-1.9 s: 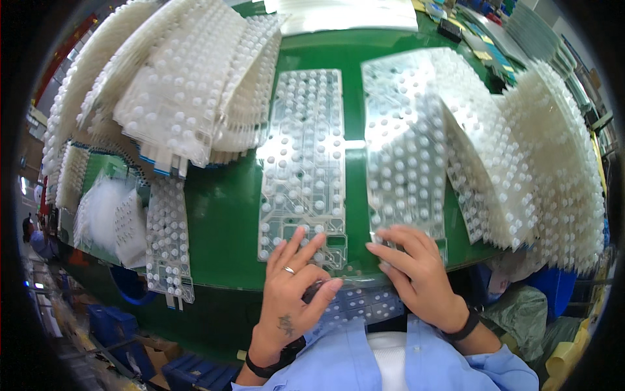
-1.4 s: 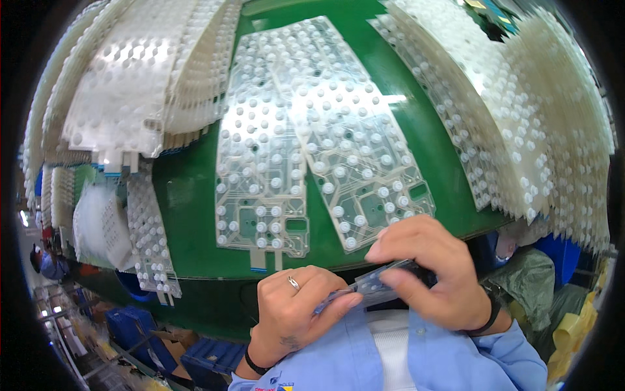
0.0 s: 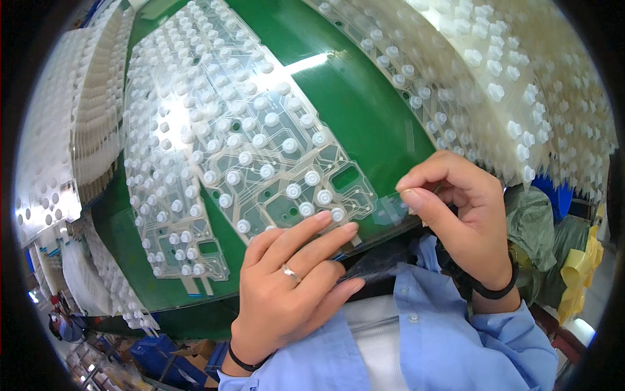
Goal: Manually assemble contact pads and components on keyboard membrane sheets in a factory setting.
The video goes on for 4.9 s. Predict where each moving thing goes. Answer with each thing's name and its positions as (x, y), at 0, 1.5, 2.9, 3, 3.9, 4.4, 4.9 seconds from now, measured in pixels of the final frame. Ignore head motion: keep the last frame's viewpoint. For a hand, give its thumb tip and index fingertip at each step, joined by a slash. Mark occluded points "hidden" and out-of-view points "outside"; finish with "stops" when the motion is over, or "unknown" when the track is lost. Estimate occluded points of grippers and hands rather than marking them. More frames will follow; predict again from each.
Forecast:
transparent backing film with small pads: (376, 266) (367, 270) (358, 275) (360, 276) (355, 278) (355, 277) (239, 321)
small translucent contact pad: (391, 208) (358, 205) (373, 222) (373, 222) (373, 222) (373, 222) hidden
left hand: (352, 283)/(331, 279) (352, 290)/(325, 286) (318, 271)/(296, 282) (324, 279)/(300, 287) (335, 292)/(299, 295) (337, 292)/(301, 295) (206, 314)/(203, 310)
right hand: (409, 196)/(402, 188) (379, 198)/(373, 188) (386, 267)/(392, 254) (402, 218)/(402, 208) (374, 181)/(372, 176) (374, 181)/(370, 172) (336, 249)/(287, 208)

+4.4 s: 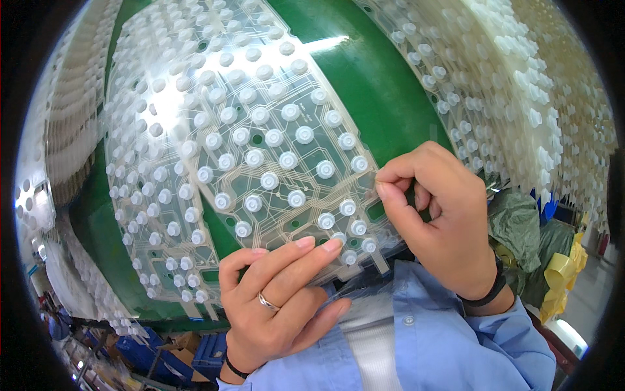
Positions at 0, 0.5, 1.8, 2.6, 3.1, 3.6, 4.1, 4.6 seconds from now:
clear keyboard membrane sheet with white domes: (258, 113) (270, 103) (323, 69) stops
transparent backing film with small pads: (363, 286) (239, 335) (350, 301) (350, 296) (353, 295) (351, 302) (348, 316) (348, 331)
left hand: (344, 302)/(306, 306) (204, 331)/(197, 322) (339, 316)/(298, 314) (343, 317)/(299, 314) (343, 314)/(296, 314) (340, 321)/(294, 314) (333, 324)/(308, 313) (344, 324)/(317, 315)
right hand: (389, 187)/(387, 178) (344, 258)/(295, 215) (357, 228)/(355, 223) (354, 218)/(351, 212) (360, 230)/(346, 216) (349, 209)/(345, 175) (371, 306)/(352, 287) (346, 328)/(342, 328)

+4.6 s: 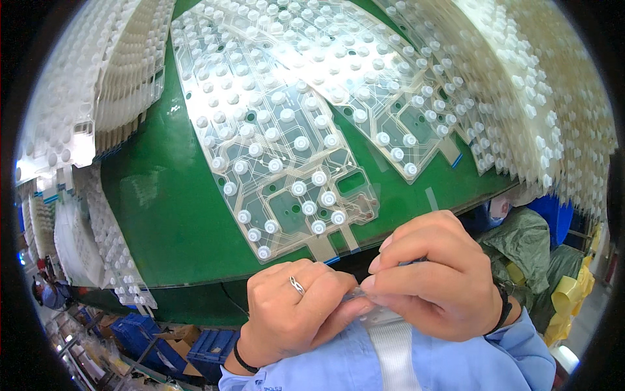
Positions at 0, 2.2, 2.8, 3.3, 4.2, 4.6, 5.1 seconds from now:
clear keyboard membrane sheet with white domes: (363, 75) (363, 75) (363, 75) (360, 79) (330, 127) (467, 2) outside
clear keyboard membrane sheet with white domes: (266, 125) (266, 125) (266, 125) (266, 125) (316, 133) (459, 12) hidden
transparent backing film with small pads: (376, 301) hidden (361, 274) (334, 298) (378, 322) (378, 306) (300, 287)
right hand: (375, 297)/(374, 288) (372, 172)/(369, 167) (403, 164)/(407, 114) (437, 225)/(420, 199) (411, 248)/(402, 232) (570, 171)/(569, 130) unknown

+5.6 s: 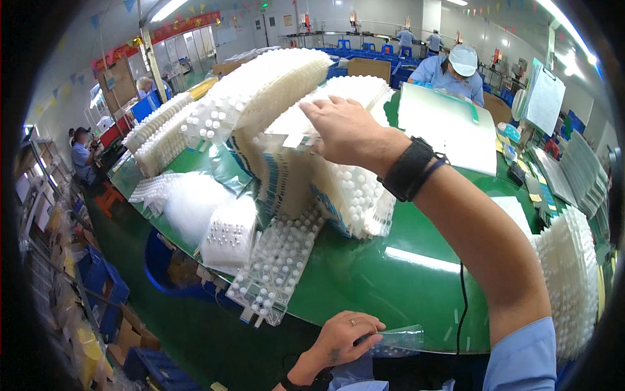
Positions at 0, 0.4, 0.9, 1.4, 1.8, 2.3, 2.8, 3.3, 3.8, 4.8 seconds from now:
transparent backing film with small pads: (396, 341) (397, 342) (398, 339) (397, 337) (383, 356) (394, 372) (394, 359) (425, 359) (413, 355) (420, 354)
clear keyboard membrane sheet with white domes: (327, 108) (327, 95) (327, 102) (395, 67) (411, 259) (422, 265) (424, 260) (427, 252) (457, 261) (461, 260)
clear keyboard membrane sheet with white domes: hidden hidden hidden (389, 75) (408, 261) (426, 259) (426, 259) (426, 259) (411, 243) (387, 239)
clear keyboard membrane sheet with white domes: hidden hidden hidden (387, 80) (399, 262) hidden hidden hidden hidden (417, 263)
left hand: (379, 337)/(372, 336) (380, 338)/(372, 336) (380, 335)/(373, 333) (378, 333)/(371, 330) (366, 346)/(360, 343) (373, 365)/(364, 361) (375, 336)/(368, 347) (406, 328)/(400, 343) (400, 338)/(392, 338) (408, 339)/(401, 341)
right hand: (314, 136)/(309, 106) (330, 122)/(326, 107) (334, 143)/(323, 114) (428, 124)/(422, 101) (428, 330)/(418, 314) (428, 338)/(425, 316) (402, 352)/(416, 303) (437, 322)/(439, 299) (455, 334)/(448, 310) (449, 326)/(456, 294)

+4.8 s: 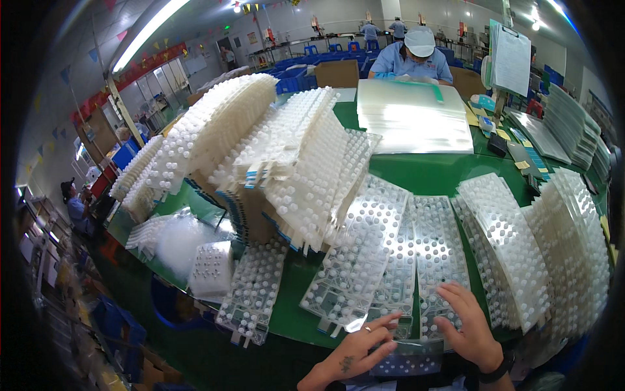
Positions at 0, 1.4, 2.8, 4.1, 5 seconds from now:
transparent backing film with small pads: (408, 358) (425, 358) (422, 354) (430, 358) (426, 377)
clear keyboard membrane sheet with white domes: (439, 256) (426, 285) stops
left hand: (393, 345)/(388, 346) (418, 355)/(415, 345) (409, 347)/(406, 344) (419, 357)/(414, 351) (412, 376)/(406, 368)
right hand: (434, 327)/(438, 293) (443, 352)/(442, 343) (438, 346)/(435, 344) (450, 349)/(449, 343) (467, 331)/(466, 329)

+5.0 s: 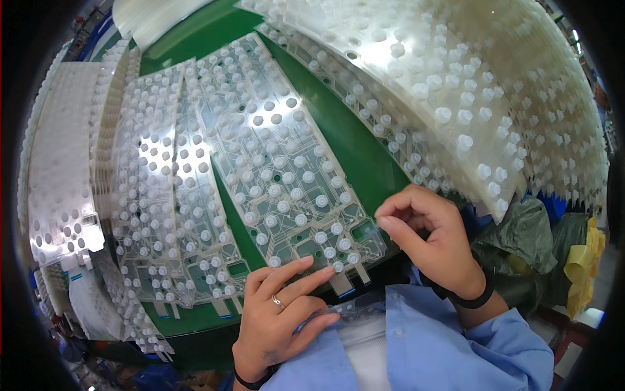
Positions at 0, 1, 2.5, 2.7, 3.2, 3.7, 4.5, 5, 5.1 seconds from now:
transparent backing film with small pads: (356, 311) (357, 315) (347, 312) (348, 309) (365, 310) (370, 295) stops
small translucent contact pad: hidden hidden hidden hidden (405, 259) (376, 246) stops
left hand: (334, 317)/(316, 312) (336, 321)/(315, 315) (326, 316)/(306, 316) (326, 317)/(306, 319) (340, 324)/(321, 324) (360, 315)/(345, 310) (361, 316)/(344, 311) unknown
right hand: (385, 221)/(382, 217) (373, 214)/(372, 211) (386, 307)/(383, 289) (391, 306)/(390, 295) (414, 261)/(419, 250) (389, 236)/(389, 231) (389, 233)/(388, 230) unknown

